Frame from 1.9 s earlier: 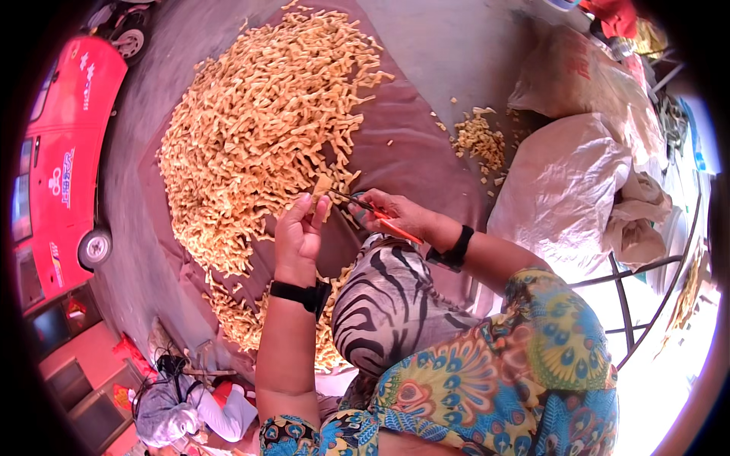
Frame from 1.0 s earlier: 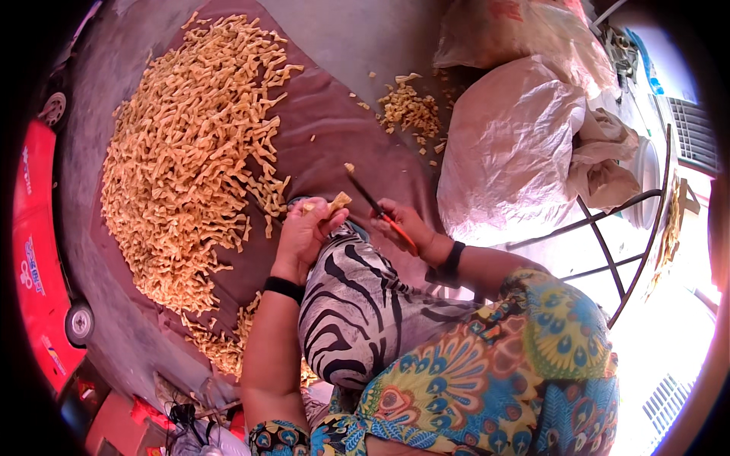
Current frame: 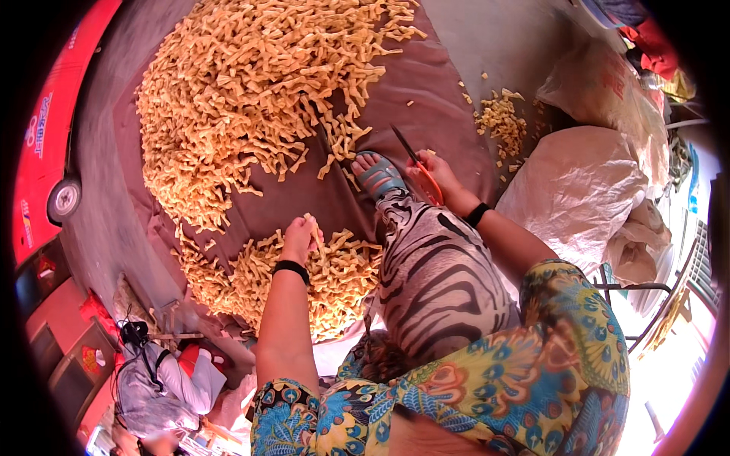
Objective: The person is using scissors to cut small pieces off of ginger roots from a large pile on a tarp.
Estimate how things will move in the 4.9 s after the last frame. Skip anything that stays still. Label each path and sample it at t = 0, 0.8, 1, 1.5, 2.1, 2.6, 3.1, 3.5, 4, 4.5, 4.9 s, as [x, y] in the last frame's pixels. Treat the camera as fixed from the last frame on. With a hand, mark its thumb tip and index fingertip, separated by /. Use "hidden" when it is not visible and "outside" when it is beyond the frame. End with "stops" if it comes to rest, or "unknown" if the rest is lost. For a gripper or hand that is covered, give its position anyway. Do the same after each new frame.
orange-handled scissors: [417, 163] [413, 150] [408, 149] [399, 156] [380, 143] [417, 137] [425, 143] [409, 144] [397, 140] [398, 126] [396, 139]
ginger root piece: hidden hidden [285, 231] [269, 224] hidden hidden hidden hidden hidden hidden hidden
ginger root piece: hidden hidden hidden hidden hidden hidden [339, 165] [314, 203] [315, 207] [323, 230] hidden
ginger root piece: hidden hidden hidden hidden hidden hidden hidden hidden hidden [358, 140] [348, 151]
left hand: [313, 217]/[316, 225] [308, 209]/[307, 207] [279, 219]/[276, 213] [268, 227]/[259, 215] [342, 209]/[345, 194] [348, 208]/[348, 192] [337, 181]/[344, 170] [308, 205]/[310, 200] [310, 214]/[314, 207] [312, 224]/[314, 220] [317, 187]/[316, 180]
right hand: [407, 170]/[410, 167] [410, 156]/[410, 155] [407, 160]/[405, 155] [394, 164]/[396, 160] [377, 151]/[383, 143] [421, 141]/[415, 127] [420, 148]/[422, 134] [407, 152]/[409, 142] [402, 147]/[400, 138] [404, 133]/[399, 124] [403, 146]/[399, 138]

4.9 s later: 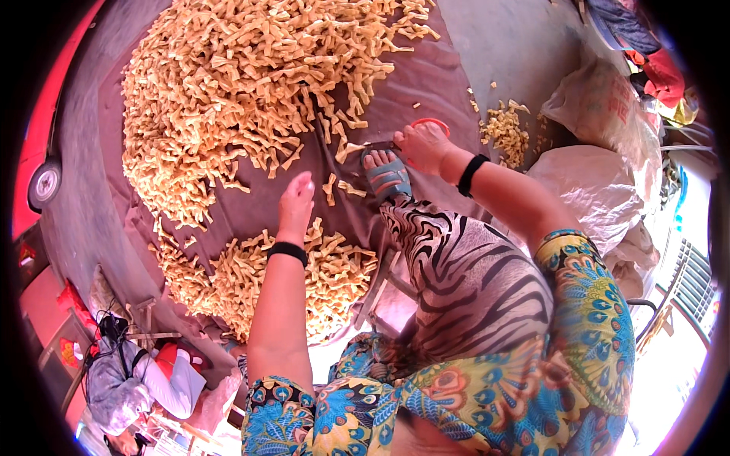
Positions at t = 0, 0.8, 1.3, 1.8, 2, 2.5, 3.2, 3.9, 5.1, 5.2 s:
orange-handled scissors: [401, 141] [440, 187] [452, 194] [447, 176] [431, 168] [417, 162] [435, 184] [438, 186] [426, 166] [428, 175]
ginger root piece: [348, 149] [393, 164] [418, 167] hidden hidden hidden hidden hidden hidden hidden
ginger root piece: hidden hidden hidden hidden hidden [358, 145] [400, 155] [416, 161] hidden hidden
left hand: [313, 185]/[311, 177] [394, 165]/[392, 161] [419, 169]/[418, 165] [327, 190]/[326, 190] [342, 159]/[345, 151] [356, 159]/[357, 154] [391, 161]/[395, 154] [407, 166]/[410, 163] [367, 165]/[364, 162] [374, 167]/[370, 162]
right hand: [409, 150]/[404, 141] [436, 203]/[423, 188] [445, 204]/[438, 197] [438, 186]/[440, 187] [423, 177]/[426, 178] [411, 173]/[408, 170] [428, 196]/[419, 187] [428, 194]/[427, 193] [422, 182]/[419, 175] [423, 185]/[417, 178]

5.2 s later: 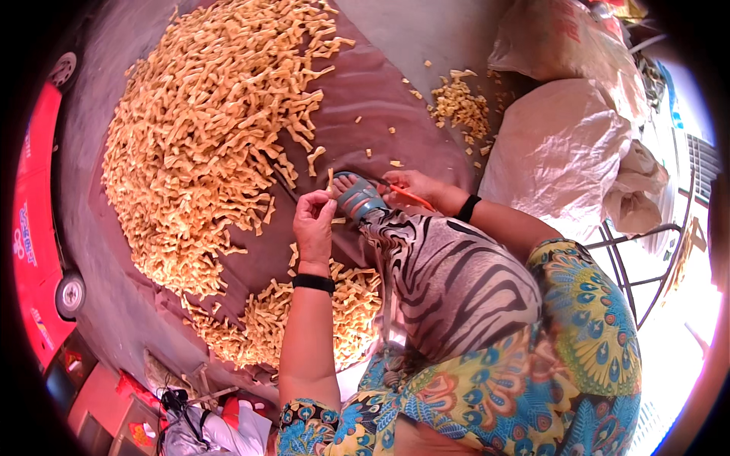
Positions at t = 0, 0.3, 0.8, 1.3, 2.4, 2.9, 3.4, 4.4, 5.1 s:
orange-handled scissors: [388, 186] [402, 192] [412, 191] [423, 161] [394, 169] [381, 183] [394, 189] [409, 179] [419, 174]
ginger root piece: [330, 181] [364, 173] [380, 177] hidden hidden hidden hidden hidden hidden
ginger root piece: [314, 160] [314, 160] [314, 160] [314, 160] [279, 173] [307, 202] [351, 171] [301, 255] hidden
ginger root piece: [339, 220] [339, 220] [339, 220] [339, 220] [339, 220] [339, 220] [339, 220] [339, 220] [306, 262]
left hand: [332, 202]/[326, 199] [362, 199]/[362, 195] [373, 201]/[381, 197] [311, 232]/[310, 228] [301, 184]/[301, 180] [303, 210]/[299, 205] [337, 179]/[337, 175] [305, 261]/[304, 261] [340, 246]/[339, 245]
right hand: [385, 198]/[379, 192] [396, 205]/[392, 199] [403, 199]/[405, 198] [413, 167]/[417, 168] [388, 180]/[391, 179] [377, 197]/[375, 191] [386, 200]/[379, 193] [402, 186]/[407, 185] [408, 181]/[412, 180]

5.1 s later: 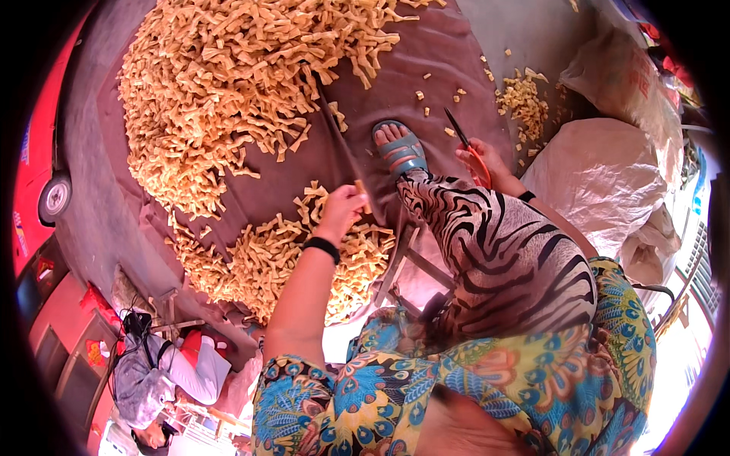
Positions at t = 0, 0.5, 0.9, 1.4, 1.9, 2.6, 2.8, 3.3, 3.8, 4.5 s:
orange-handled scissors: [470, 149] [439, 158] [454, 160] [462, 166] [444, 143] [443, 129] [414, 124] [402, 98] [425, 144] [452, 158]
ginger root piece: [363, 197] [419, 154] [495, 138] [515, 135] hidden hidden hidden hidden hidden hidden
ginger root piece: [338, 116] [338, 116] [338, 116] [338, 116] [338, 116] [315, 140] hidden hidden hidden hidden
ginger root piece: hidden hidden hidden hidden hidden hidden hidden hidden [359, 119] [392, 134]
left hand: [365, 196]/[364, 195] [363, 155]/[375, 152] [417, 135]/[421, 142] [434, 137]/[437, 144] [314, 204]/[312, 202] [328, 155]/[329, 152] [308, 185]/[312, 183] [318, 209]/[316, 206] [347, 147]/[347, 120] [391, 144]/[390, 140]
right hand: [457, 152]/[460, 152] [436, 170]/[428, 156] [445, 171]/[438, 159] [453, 174]/[450, 169] [430, 148]/[434, 146] [433, 139]/[435, 138] [412, 130]/[418, 128] [402, 104]/[405, 98] [424, 151]/[433, 143] [446, 174]/[437, 165]

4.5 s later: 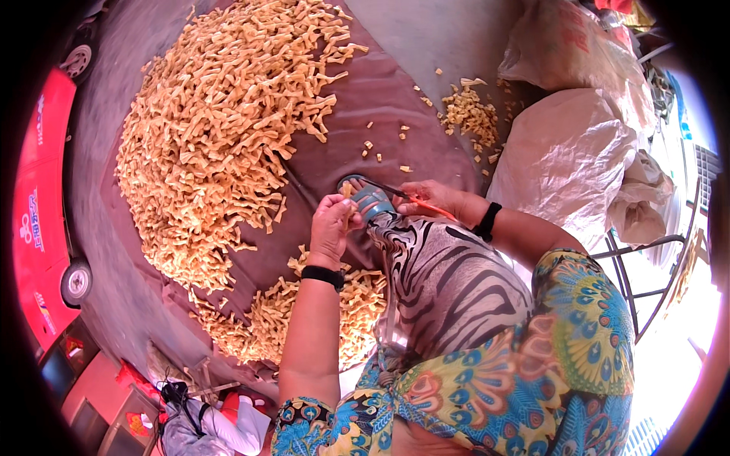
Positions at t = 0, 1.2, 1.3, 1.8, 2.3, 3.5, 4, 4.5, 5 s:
orange-handled scissors: [405, 196] [422, 195] [407, 190] [437, 164] [409, 172] [327, 202] [323, 214] [350, 201] [382, 169]
ginger root piece: [347, 192] [378, 188] [354, 196] [300, 237] hidden hidden hidden hidden hidden
ginger root piece: hidden hidden hidden hidden [270, 223] [329, 219] [322, 238] [310, 289] hidden
left hand: [347, 200]/[347, 197] [371, 186]/[376, 189] [348, 191]/[357, 191] [298, 243]/[300, 237] [271, 235]/[269, 227] [326, 226]/[330, 221] [314, 244]/[323, 255] [313, 293]/[312, 291] [267, 220]/[267, 202]
right hand: [400, 213]/[395, 206] [410, 203]/[416, 207] [396, 196]/[406, 200] [424, 167]/[433, 170] [398, 175]/[406, 179] [323, 215]/[337, 218] [320, 229]/[332, 226] [347, 211]/[354, 198] [380, 181]/[385, 176]

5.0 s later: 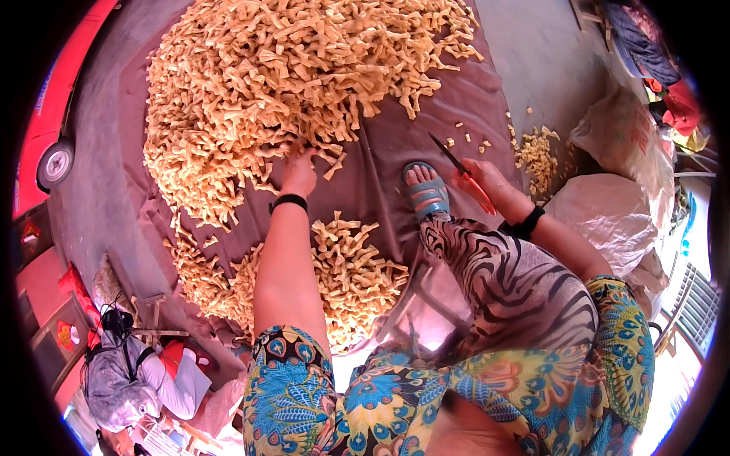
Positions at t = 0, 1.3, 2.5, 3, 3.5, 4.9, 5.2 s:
orange-handled scissors: [462, 170] [458, 180] [458, 194] [466, 203] [470, 207] [476, 202] [478, 199]
ginger root piece: hidden [321, 224] [422, 170] [440, 180] [451, 182] [321, 233] hidden
left hand: [305, 169]/[313, 150] [311, 209]/[305, 206] [407, 165]/[400, 170] [432, 171]/[423, 176] [442, 174]/[433, 180] [334, 246]/[334, 248] [326, 180]/[324, 179]
right hand: [456, 180]/[461, 178] [448, 189]/[453, 186] [453, 208]/[450, 196] [456, 209]/[453, 204] [459, 211]/[459, 209] [466, 208]/[469, 208] [467, 204]/[470, 203]

